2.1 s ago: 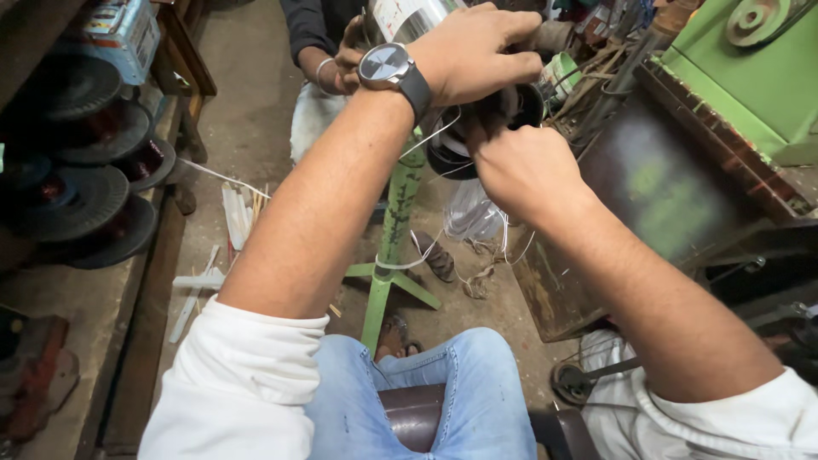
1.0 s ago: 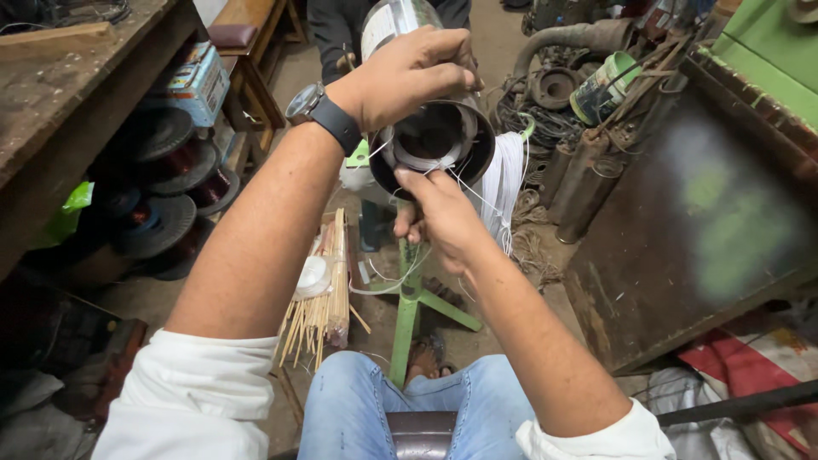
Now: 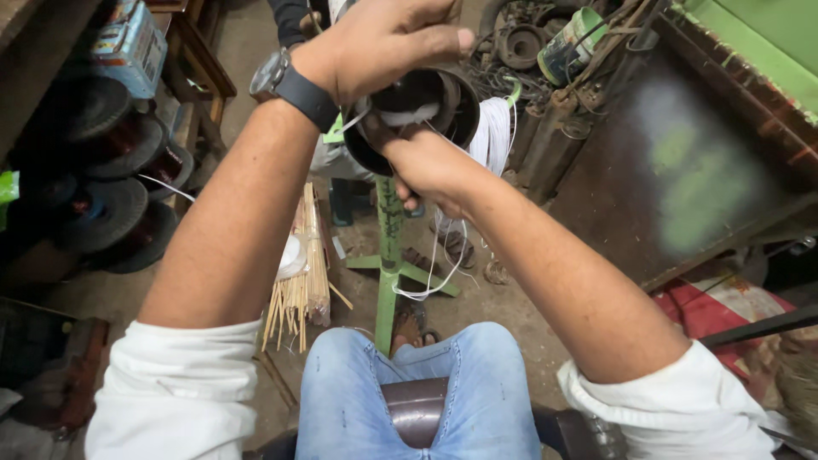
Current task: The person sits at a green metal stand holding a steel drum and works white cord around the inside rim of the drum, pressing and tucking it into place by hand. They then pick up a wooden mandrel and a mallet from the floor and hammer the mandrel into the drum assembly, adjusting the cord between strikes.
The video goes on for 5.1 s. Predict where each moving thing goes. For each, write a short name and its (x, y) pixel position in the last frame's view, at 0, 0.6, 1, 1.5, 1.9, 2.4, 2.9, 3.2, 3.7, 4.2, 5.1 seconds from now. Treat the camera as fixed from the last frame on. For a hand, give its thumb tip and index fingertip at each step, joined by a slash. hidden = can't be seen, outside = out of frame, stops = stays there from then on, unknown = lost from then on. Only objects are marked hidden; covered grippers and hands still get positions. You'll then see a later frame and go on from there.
shiny steel drum: (403, 70) (419, 88) (419, 87) (414, 73) (415, 72) (421, 75) (420, 79) (424, 77) (419, 81) (423, 80) (418, 73)
white cord winding: (406, 118) (425, 167) (410, 159) (405, 153) (406, 151) (406, 149) (405, 159) (404, 155) (405, 157) (407, 147) (414, 147)
left hand: (461, 41)/(435, 49) (469, 57)/(456, 69) (468, 65)/(448, 78) (476, 52)/(443, 59) (480, 64)/(446, 49) (478, 67)/(444, 58) (469, 61)/(453, 72) (472, 61)/(458, 68) (476, 63)/(451, 68) (474, 67)/(456, 67) (479, 68)/(463, 54)
right hand: (370, 122)/(373, 154) (418, 188)/(417, 161) (415, 157)/(410, 154) (412, 167)/(419, 149) (402, 139)/(402, 127) (415, 160)/(406, 137) (416, 176)/(413, 145) (412, 169)/(417, 148) (422, 164)/(418, 154) (420, 158)/(414, 142) (417, 145)/(402, 126)

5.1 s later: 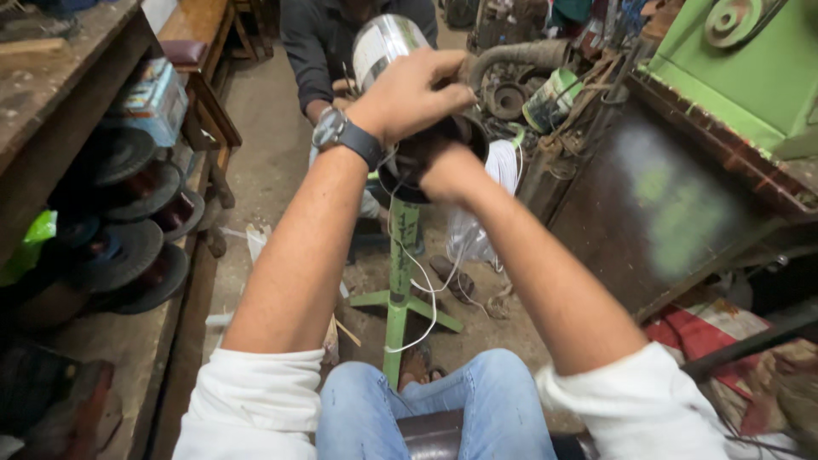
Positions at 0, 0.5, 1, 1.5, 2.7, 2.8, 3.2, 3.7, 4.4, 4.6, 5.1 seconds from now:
shiny steel drum: (414, 102) (415, 99) (413, 102) (412, 103) (402, 83) (410, 80) (431, 83) (417, 86) stops
white cord winding: (412, 171) (435, 160) (427, 177) (422, 175) hidden hidden hidden (433, 138) (433, 134) (432, 133) (451, 115)
left hand: (468, 96)/(453, 86) (467, 79)/(453, 85) (471, 78)/(457, 84) (471, 77)/(453, 89) (579, 8)/outside (547, 29)/outside (366, 47)/(356, 46) (461, 60)/(464, 78) (460, 50)/(466, 78) (462, 51)/(467, 84) (468, 59)/(461, 72)
right hand: (414, 169)/(399, 154) (450, 222)/(428, 171) (446, 172)/(439, 169) (435, 164)/(429, 159) (565, 311)/(565, 301) (568, 312)/(568, 302) (573, 308)/(574, 298) (444, 202)/(444, 166) (436, 165)/(426, 125) (438, 152)/(428, 117) (418, 146)/(423, 144)

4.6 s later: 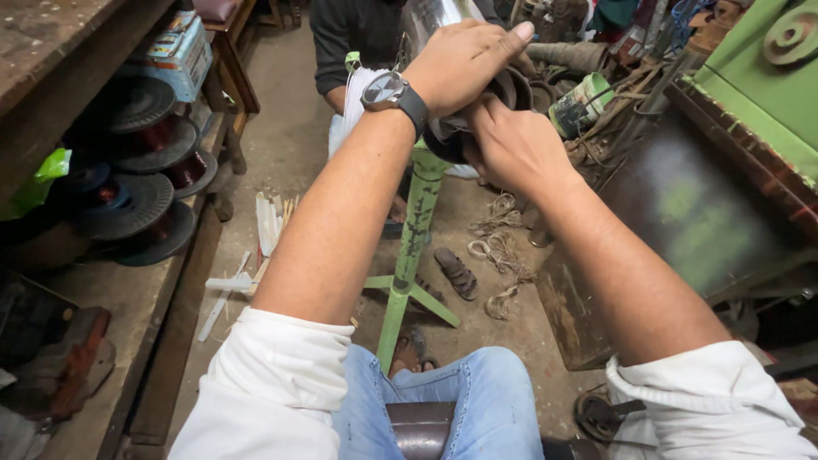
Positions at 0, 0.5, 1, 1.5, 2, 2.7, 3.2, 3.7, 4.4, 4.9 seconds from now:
shiny steel drum: (463, 64) (463, 66) (471, 67) (475, 86) (469, 83) (466, 112) (475, 90) (473, 87) (466, 113) (466, 114)
white cord winding: (473, 120) (494, 104) (474, 137) (472, 149) (462, 141) (470, 145) stops
left hand: (521, 35)/(517, 73) (525, 44)/(513, 59) (543, 56)/(522, 66) (438, 180)/(458, 131) (444, 145)/(445, 130) (454, 136)/(454, 127) (456, 155)/(462, 128) (457, 163)/(464, 137) (422, 149)/(438, 137) (430, 163)/(439, 141)
right hand: (476, 141)/(471, 102) (454, 133)/(459, 132) (452, 173)/(461, 134) (467, 165)/(480, 132) (466, 140)/(472, 102) (473, 138)/(479, 135) (477, 180)/(483, 126) (474, 174)/(479, 134) (570, 335)/(582, 317) (561, 331)/(565, 321)

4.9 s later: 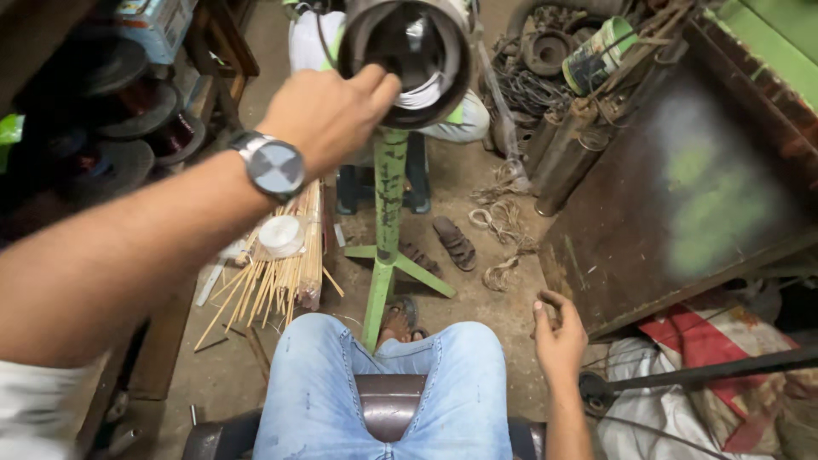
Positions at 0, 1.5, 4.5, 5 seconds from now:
shiny steel drum: (406, 54) (333, 15) hidden hidden
left hand: (368, 116)/(377, 88) (410, 108)/(421, 90) (201, 426)/(165, 432) (268, 433)/(243, 439)
right hand: (538, 304)/(545, 293) (468, 127)/(444, 70) unknown

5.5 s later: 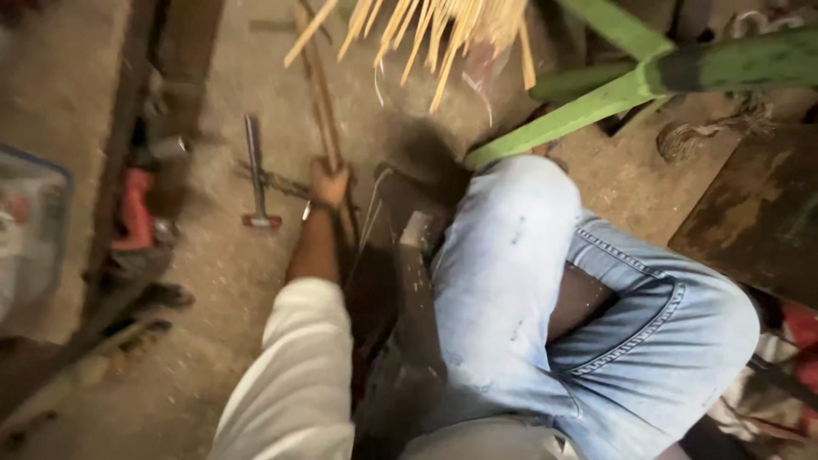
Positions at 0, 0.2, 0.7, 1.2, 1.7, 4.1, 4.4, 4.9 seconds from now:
long wooden mandrel stick: (325, 115) (262, 147) hidden hidden hidden hidden hidden hidden
left hand: (350, 161)/(327, 150) (290, 184)/(276, 176) (751, 447)/outside unknown
right hand: (685, 425)/(698, 420) (710, 410)/(726, 404) outside unknown

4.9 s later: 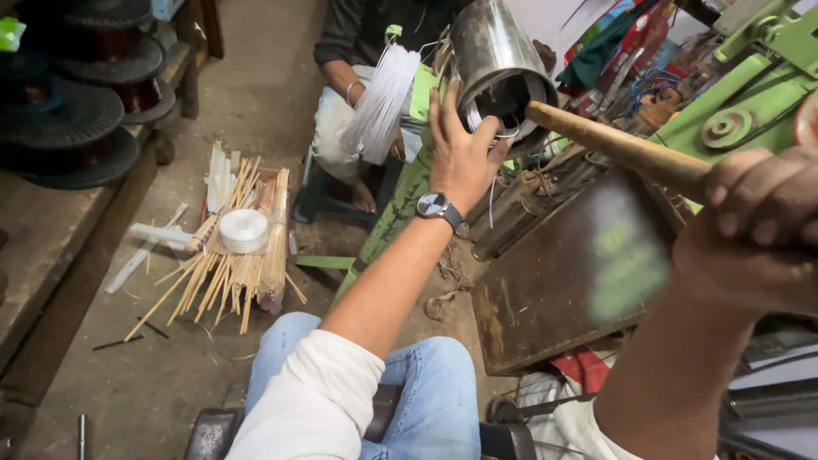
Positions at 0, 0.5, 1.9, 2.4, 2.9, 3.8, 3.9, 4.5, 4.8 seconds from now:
white cord winding: (486, 125) (480, 127) (499, 132) (497, 130) (504, 134) (498, 139) (504, 137) stops
long wooden mandrel stick: (665, 164) (629, 169) (671, 68) (699, 101) (661, 85) (645, 125) (637, 72) (640, 19) (668, 51)
left hand: (510, 139)/(497, 124) (502, 138)/(488, 126) (505, 129)/(495, 116) (503, 131)/(494, 124) (499, 142)/(494, 132) (483, 144)/(500, 133) (483, 146)/(500, 135) (493, 142)/(504, 131) (488, 148)/(503, 133)
right hand: outside/(785, 242) (779, 230)/(742, 212) (660, 3)/(645, 33) (693, 42)/(675, 75) (591, 37)/(586, 71) (572, 60)/(565, 89) (565, 36)/(562, 72) outside/(565, 28) (628, 13)/(623, 43)

